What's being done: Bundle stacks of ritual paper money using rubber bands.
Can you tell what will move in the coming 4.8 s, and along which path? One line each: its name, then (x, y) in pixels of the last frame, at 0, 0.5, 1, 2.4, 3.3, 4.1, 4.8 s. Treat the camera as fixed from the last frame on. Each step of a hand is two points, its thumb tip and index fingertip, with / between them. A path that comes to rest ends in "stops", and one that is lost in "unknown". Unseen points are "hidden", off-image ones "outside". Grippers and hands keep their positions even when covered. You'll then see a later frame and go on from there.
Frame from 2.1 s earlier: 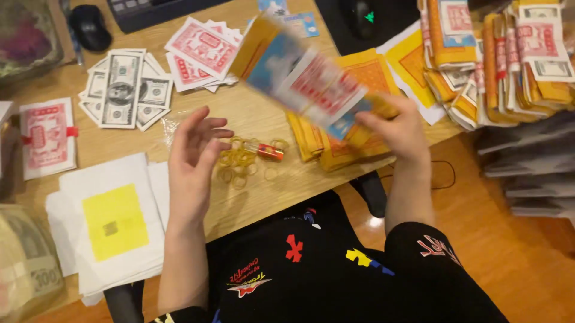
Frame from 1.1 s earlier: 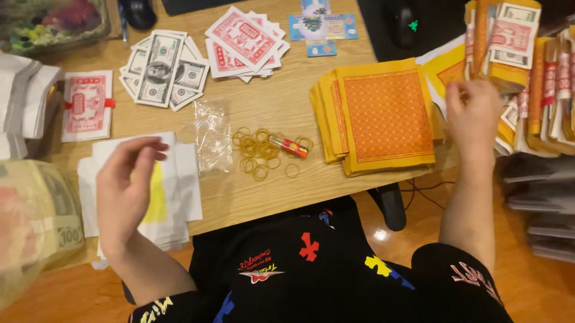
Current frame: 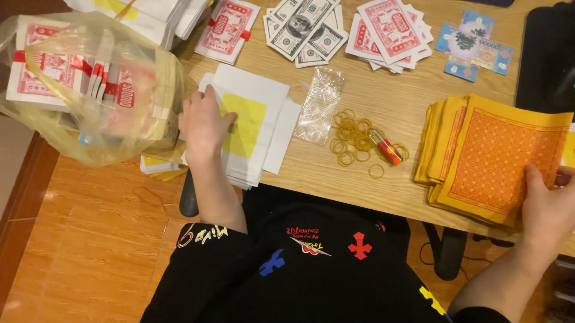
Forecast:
orange patterned joss paper sheets: (505, 161) (509, 164) hidden (556, 96) (478, 183) (416, 131) (536, 255)
white joss paper sheets with yellow square: (241, 126) (240, 124) (342, 114) (407, 125) (403, 177) (391, 161) hidden
left hand: (235, 115)/(211, 95) (221, 100)/(212, 98) (295, 92)/(278, 59) (386, 95)/(377, 100) (407, 171)/(409, 150) (351, 148)/(361, 141) (337, 180)/(379, 160)
right hand: (531, 165)/(554, 173) (548, 171)/(555, 182) unknown

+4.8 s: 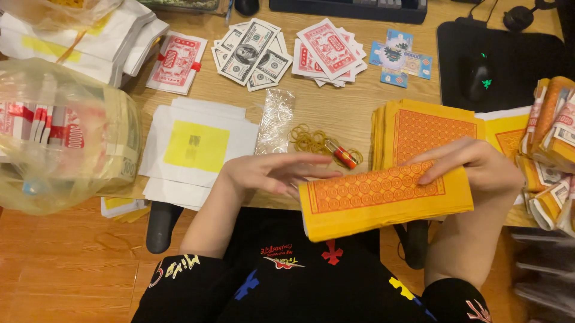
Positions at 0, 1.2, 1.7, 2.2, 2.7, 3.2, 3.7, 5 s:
orange patterned joss paper sheets: (385, 199) (328, 142) (284, 113) (283, 110) (274, 104) (251, 98) (264, 97) (180, 77)
blue ritual banknote: (401, 60) (401, 60) (401, 60) (395, 51) (401, 51) (411, 54) (281, 84) (168, 61)
left hand: (295, 188)/(331, 164) (318, 125)/(310, 115) (276, 109)/(283, 105) (275, 103)/(280, 97) (266, 99)/(272, 92) (242, 94)/(245, 93) (260, 99)/(260, 88) (181, 89)/(175, 76)
right hand: (441, 182)/(420, 182) (361, 121)/(349, 96) (361, 63)/(352, 67) (394, 68)/(399, 41) (393, 68)/(404, 53) (413, 62)/(420, 56) (292, 96)/(295, 69) (258, 48)/(246, 37)

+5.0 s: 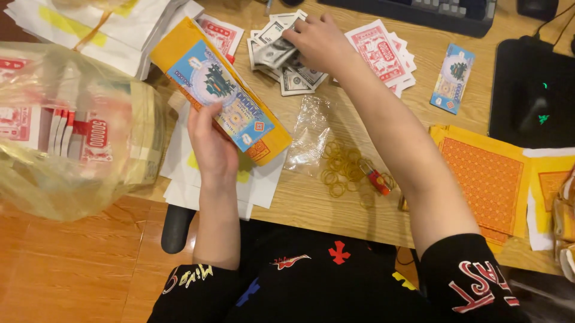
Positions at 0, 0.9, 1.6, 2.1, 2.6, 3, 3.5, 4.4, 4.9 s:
orange patterned joss paper sheets: (218, 92) (252, 108) (268, 113) (297, 131) (331, 156) (320, 143) (324, 150) (340, 184) (352, 173)
blue ritual banknote: (220, 97) (248, 117) (269, 122) (301, 135) (345, 129) (325, 121) (334, 137) (349, 168) (361, 190)
imitation hundred-dollar notes: (279, 47) (273, 93) hidden hidden hidden hidden hidden hidden hidden
red and white 500000 note: (377, 54) (377, 54) (374, 50) (378, 130) (365, 164) (344, 145) (349, 147) (344, 191) (351, 184)
left hand: (219, 106)/(212, 89) (245, 118)/(241, 89) (263, 123)/(261, 97) (290, 133)/(286, 110) (314, 144)/(321, 122) (310, 138)/(304, 118) (315, 146)/(307, 125) (332, 168)/(339, 141) (339, 183)/(339, 153)
right hand: (300, 52)/(288, 38) (281, 107)/(276, 112) (372, 79)/(376, 42) (389, 123)/(379, 89) (370, 164)/(342, 157) (346, 199)/(355, 131) (327, 211)/(348, 131) (356, 267)/(360, 174) (373, 187)/(393, 153)

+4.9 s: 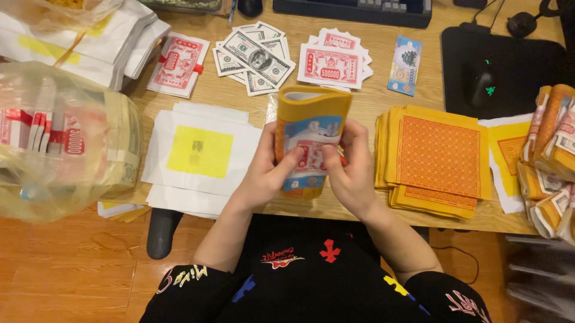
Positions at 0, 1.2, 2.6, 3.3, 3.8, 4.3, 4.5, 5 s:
orange patterned joss paper sheets: (307, 142) (288, 137) (322, 156) (312, 162) (305, 142) (335, 123) (326, 101) (323, 119)
blue ritual banknote: (309, 148) (289, 137) (322, 156) (309, 162) (305, 146) (337, 126) (345, 121) (363, 110)
red and white 500000 note: (312, 156) (304, 144) (330, 165) (317, 175) (317, 154) (355, 144) (352, 132) (346, 105)
yellow rubber band: hidden hidden hidden (340, 168) (357, 145) (379, 118) (368, 114) (342, 108)
left hand: (296, 152)/(293, 124) (281, 130)/(283, 111) (317, 148)/(322, 139) (309, 153)/(316, 143) (300, 140)/(297, 127) (336, 154)/(328, 144) (353, 141)/(342, 131) (321, 163)/(346, 130)
right hand: (327, 151)/(341, 119) (319, 147)/(321, 142) (332, 138)/(332, 135) (340, 177)/(344, 183) (337, 165)/(344, 124) (344, 134)/(372, 102) (346, 124)/(368, 88) (338, 125)/(342, 120)

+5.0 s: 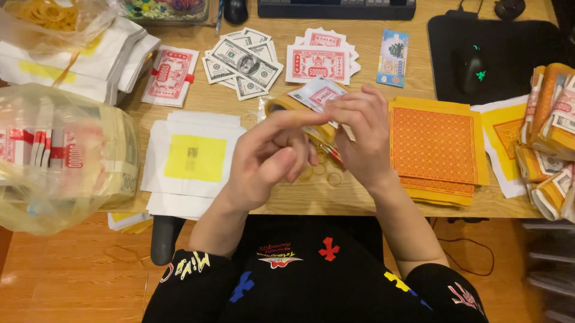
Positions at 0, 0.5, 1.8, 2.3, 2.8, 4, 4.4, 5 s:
orange patterned joss paper sheets: (305, 112) (365, 85) (313, 126) (295, 104) (556, 110) (574, 116) (556, 98) hidden
blue ritual banknote: (344, 101) (361, 90) (315, 130) (299, 113) (553, 111) hidden hidden hidden
red and white 500000 note: (320, 95) (355, 103) (320, 136) (309, 117) (561, 94) outside hidden hidden
yellow rubber band: (323, 100) (357, 101) (320, 133) (308, 116) hidden hidden hidden hidden
left hand: (298, 153)/(321, 119) (314, 109)/(305, 64) (293, 95)/(305, 103) (256, 84)/(276, 76) (257, 100)/(262, 90) (208, 106)/(218, 97) (180, 110)/(186, 105) (167, 141)/(159, 131)
right hand: (321, 117)/(324, 112) (372, 90)/(382, 82) (331, 134)/(332, 142) (325, 156)/(321, 142) (546, 120)/(542, 124) (559, 100)/outside (482, 128)/(484, 115) (434, 179)/(425, 142)

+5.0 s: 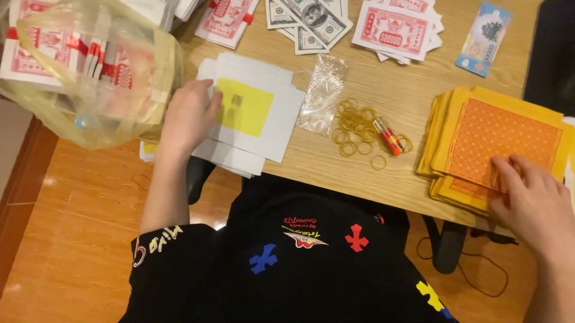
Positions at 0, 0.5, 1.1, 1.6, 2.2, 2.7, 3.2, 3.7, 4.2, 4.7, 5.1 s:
white joss paper sheets with yellow square: (243, 107) (245, 104) (242, 94) (421, 114) (432, 105) (433, 106) (426, 140) (431, 149) (413, 144) (378, 210) (363, 188)
orange patterned joss paper sheets: (503, 145) (487, 139) (510, 127) (547, 107) (545, 99) (554, 94) (471, 90) (478, 107) (442, 112) (442, 169) (387, 134)
left hand: (219, 96)/(211, 82) (218, 144)/(243, 110) (235, 100)/(238, 91) (387, 79)/(373, 98) (412, 82)/(391, 107) (411, 86)/(396, 75) (411, 123)/(425, 107) (367, 138)/(374, 118) (359, 117)/(356, 123) (398, 128)/(417, 127) (380, 124)/(386, 124)
right hand: (494, 202)/(498, 159) (503, 181)/(500, 159) unknown

